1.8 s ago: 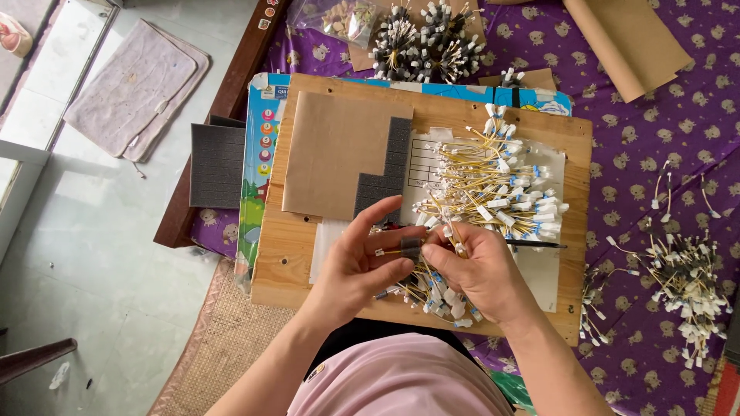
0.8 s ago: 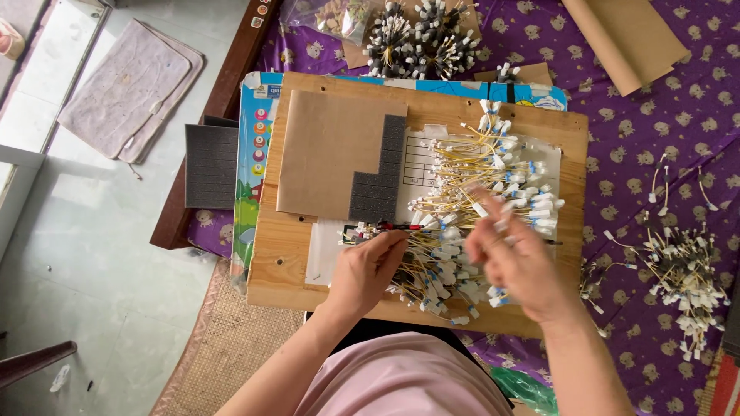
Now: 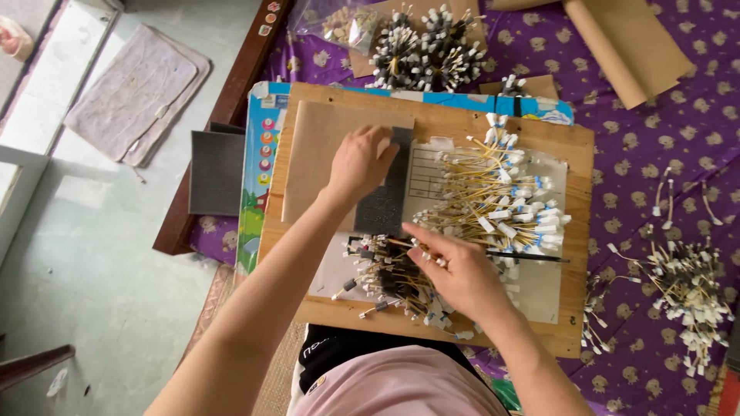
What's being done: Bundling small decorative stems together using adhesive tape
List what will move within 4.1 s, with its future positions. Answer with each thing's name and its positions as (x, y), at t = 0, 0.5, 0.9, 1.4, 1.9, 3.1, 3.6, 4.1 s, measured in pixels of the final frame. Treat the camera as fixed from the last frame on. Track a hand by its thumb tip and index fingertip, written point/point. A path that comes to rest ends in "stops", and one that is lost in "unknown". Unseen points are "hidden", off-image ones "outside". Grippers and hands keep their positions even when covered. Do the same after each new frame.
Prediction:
yellow wire stem with white ends: (405, 242) (413, 240) (410, 243) (407, 242) (406, 244) (416, 268) (414, 269) hidden
small bunch of yellow wire stems: (430, 255) (438, 249) (436, 247) (434, 249) (442, 248) (461, 264) (457, 275) (428, 240)
dark foam tape piece: (402, 134) (409, 127) (426, 269) (405, 254) (407, 251) (416, 283) hidden hidden
left hand: (394, 146)/(392, 138) (407, 142)/(397, 116) (425, 281)/(412, 288) (406, 257)/(398, 267) (387, 251)/(396, 264) (421, 283)/(416, 236) (433, 268)/(428, 236) (381, 235)/(378, 243)
right hand: (411, 249)/(400, 229) (421, 250)/(411, 230) (417, 251)/(406, 235) (421, 252)/(406, 240) (421, 245)/(418, 244) (427, 269)/(423, 275) (428, 268)/(416, 265) (408, 241)/(406, 235)

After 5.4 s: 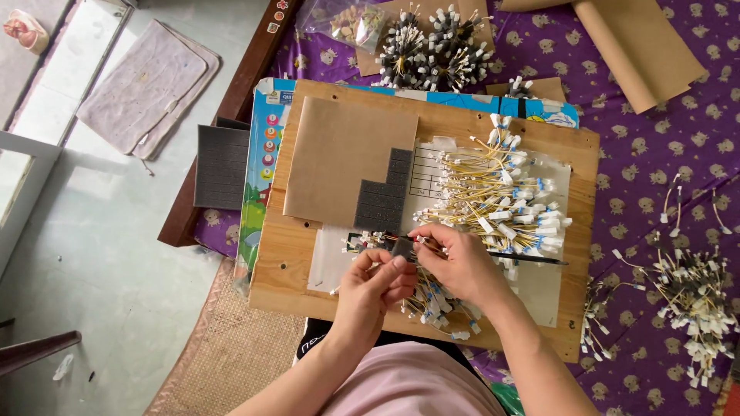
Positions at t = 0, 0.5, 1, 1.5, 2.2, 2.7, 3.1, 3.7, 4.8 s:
yellow wire stem with white ends: (407, 239) (409, 240) (409, 238) (416, 255) (414, 262) (421, 251) hidden hidden hidden
small bunch of yellow wire stems: (432, 246) (434, 248) (444, 241) (458, 256) (459, 259) (460, 250) (448, 248) (434, 246) (439, 249)
dark foam tape piece: (402, 248) (409, 248) (408, 244) (414, 259) (413, 262) hidden hidden hidden hidden
dark foam tape piece: (401, 155) (401, 155) (401, 155) (401, 155) (401, 155) (401, 155) (401, 155) (401, 155) (406, 244)
left hand: (402, 262)/(392, 266) (399, 246)/(396, 260) (381, 236)/(420, 259) (416, 269)/(414, 234) (419, 275)/(401, 217) (417, 266)/(417, 252) (402, 243)/(396, 236) (393, 163)/(388, 149) (402, 251)/(398, 251)
right hand: (416, 248)/(410, 243) (417, 251)/(407, 243) (423, 244)/(420, 244) (428, 259)/(425, 259) (428, 265)/(426, 264) (447, 240)/(432, 218) (400, 245)/(385, 229) (410, 237)/(409, 223) (420, 244)/(409, 232)

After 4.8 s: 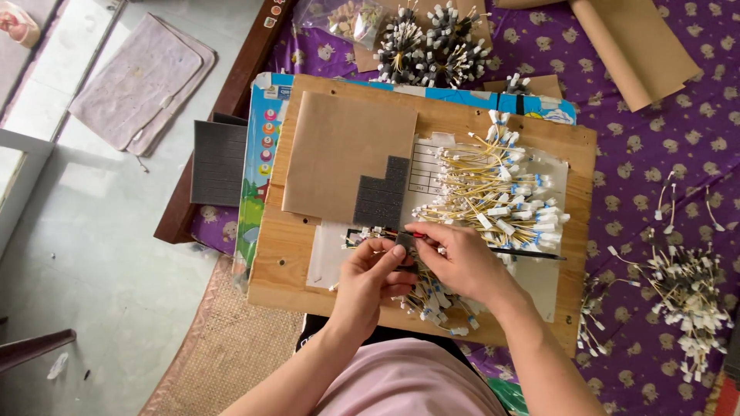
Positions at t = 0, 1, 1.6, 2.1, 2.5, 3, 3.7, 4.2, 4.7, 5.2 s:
yellow wire stem with white ends: (405, 236) (415, 253) (420, 257) (416, 266) (417, 248) hidden hidden hidden hidden hidden
yellow wire stem with white ends: hidden hidden hidden hidden (470, 227) (396, 234) (410, 233) stops
small bunch of yellow wire stems: (437, 247) (460, 260) (463, 272) (464, 264) hidden hidden hidden hidden hidden hidden
dark foam tape piece: (405, 243) (412, 246) (410, 252) (411, 266) hidden hidden hidden hidden hidden hidden
dark foam tape piece: (399, 163) (399, 163) (399, 163) (399, 163) (399, 163) (399, 163) (405, 162) (392, 153) (406, 242) (408, 242)
left hand: (401, 249)/(396, 250) (375, 227)/(418, 240) (373, 226)/(401, 220) (423, 277)/(414, 225) (406, 262)/(408, 246) (377, 221)/(378, 225) (405, 175)/(397, 158) (389, 170)/(376, 160) (405, 248)/(404, 252) (404, 234)/(399, 242)
right hand: (419, 243)/(407, 230) (426, 256)/(429, 257) (427, 261)/(425, 268) (423, 264)/(425, 270) (464, 230)/(448, 212) (402, 243)/(391, 219) (419, 241)/(414, 229) (417, 240)/(411, 234) (426, 247)/(413, 236) (418, 241)/(413, 235)

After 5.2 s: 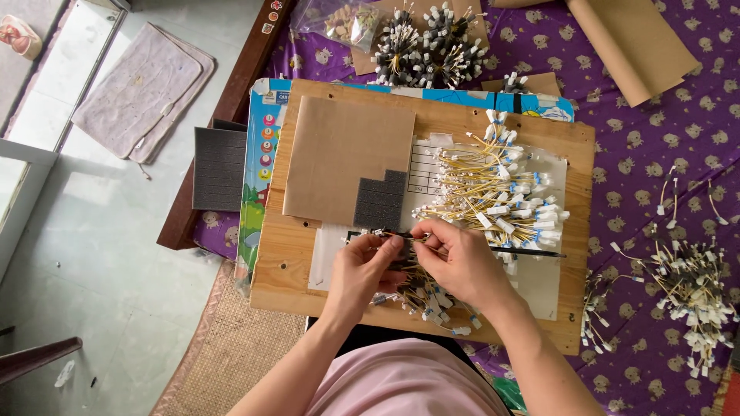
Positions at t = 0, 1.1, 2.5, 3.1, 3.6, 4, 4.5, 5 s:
yellow wire stem with white ends: (410, 238) (416, 253) (422, 257) (424, 242) hidden hidden hidden hidden
yellow wire stem with white ends: hidden hidden hidden hidden (484, 151) (489, 144) (496, 181) (411, 236)
dark foam tape piece: (406, 245) (410, 254) (414, 257) hidden hidden hidden hidden hidden
dark foam tape piece: (395, 176) (395, 176) (395, 176) (395, 176) (395, 176) (395, 176) (393, 162) (351, 200)
left hand: (402, 237)/(397, 246) (416, 266)/(404, 235) (403, 251)/(406, 216) (408, 259)/(418, 254) (376, 196)/(377, 190) (396, 181)/(396, 166) (401, 178)/(383, 160) (354, 211)/(345, 212)
right hand: (416, 244)/(411, 238) (424, 258)/(420, 261) (425, 261)/(424, 263) (502, 191)/(495, 194) (487, 158)/(486, 157) (495, 151)/(494, 151) (495, 185)/(488, 183) (424, 242)/(421, 239)

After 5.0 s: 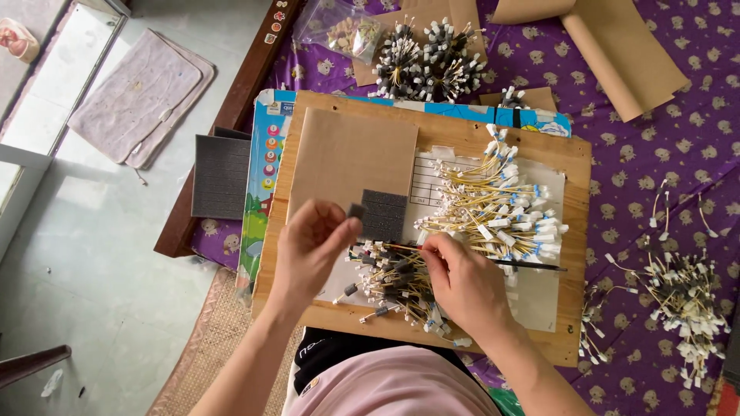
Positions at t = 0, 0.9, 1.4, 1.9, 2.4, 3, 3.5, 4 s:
yellow wire stem with white ends: (414, 248) (414, 251) (412, 250) (415, 255) (421, 265) (422, 276) (429, 276) (431, 268)
dark foam tape piece: (356, 213) (403, 258) (405, 262) (406, 266) (409, 253) (410, 265) (422, 276) hidden
left hand: (358, 223)/(349, 224) (409, 251)/(400, 265) (398, 252)/(394, 270) (414, 256)/(400, 272) (377, 240)/(416, 251) (380, 240)/(395, 219) (424, 292)/(416, 234) (405, 277)/(406, 281)
right hand: (426, 254)/(424, 251) (435, 262)/(422, 249) (428, 253)/(423, 252) (427, 261)/(423, 261) (432, 268)/(426, 268) (430, 281)/(427, 284) (441, 271)/(441, 277) (517, 237)/(503, 198)

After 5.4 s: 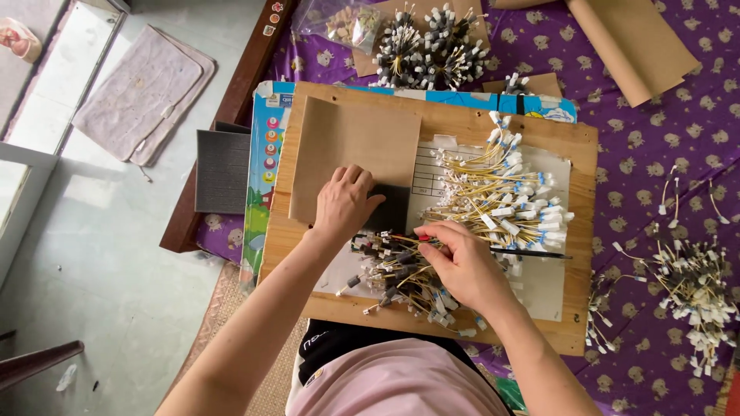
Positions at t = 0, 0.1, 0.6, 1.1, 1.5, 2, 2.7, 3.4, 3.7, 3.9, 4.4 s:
yellow wire stem with white ends: (409, 239) (409, 241) (407, 238) (409, 239) (411, 238) (426, 258) (429, 264) (431, 269) (427, 256) hidden hidden
yellow wire stem with white ends: hidden hidden hidden hidden hidden hidden hidden hidden hidden (485, 163) (479, 147)
dark foam tape piece: (375, 190) (375, 190) (401, 250) (404, 246) (408, 245) (418, 262) (423, 265) (425, 270) hidden hidden hidden
left hand: (380, 201)/(366, 191) (382, 202)/(366, 192) (404, 256)/(392, 263) (407, 245)/(397, 261) (409, 245)/(398, 254) (402, 254)/(419, 247) (410, 268)/(403, 218) (427, 284)/(420, 226) (414, 270)/(418, 260) (408, 269)/(415, 262) (366, 218)/(369, 220)
right hand: (423, 244)/(416, 233) (422, 245)/(415, 232) (419, 246)/(411, 233) (421, 249)/(411, 235) (423, 244)/(419, 240) (430, 258)/(434, 263) (438, 266)/(437, 274) (438, 270)/(443, 280) (462, 236)/(457, 239) (498, 173)/(490, 167) (488, 156)/(491, 151)

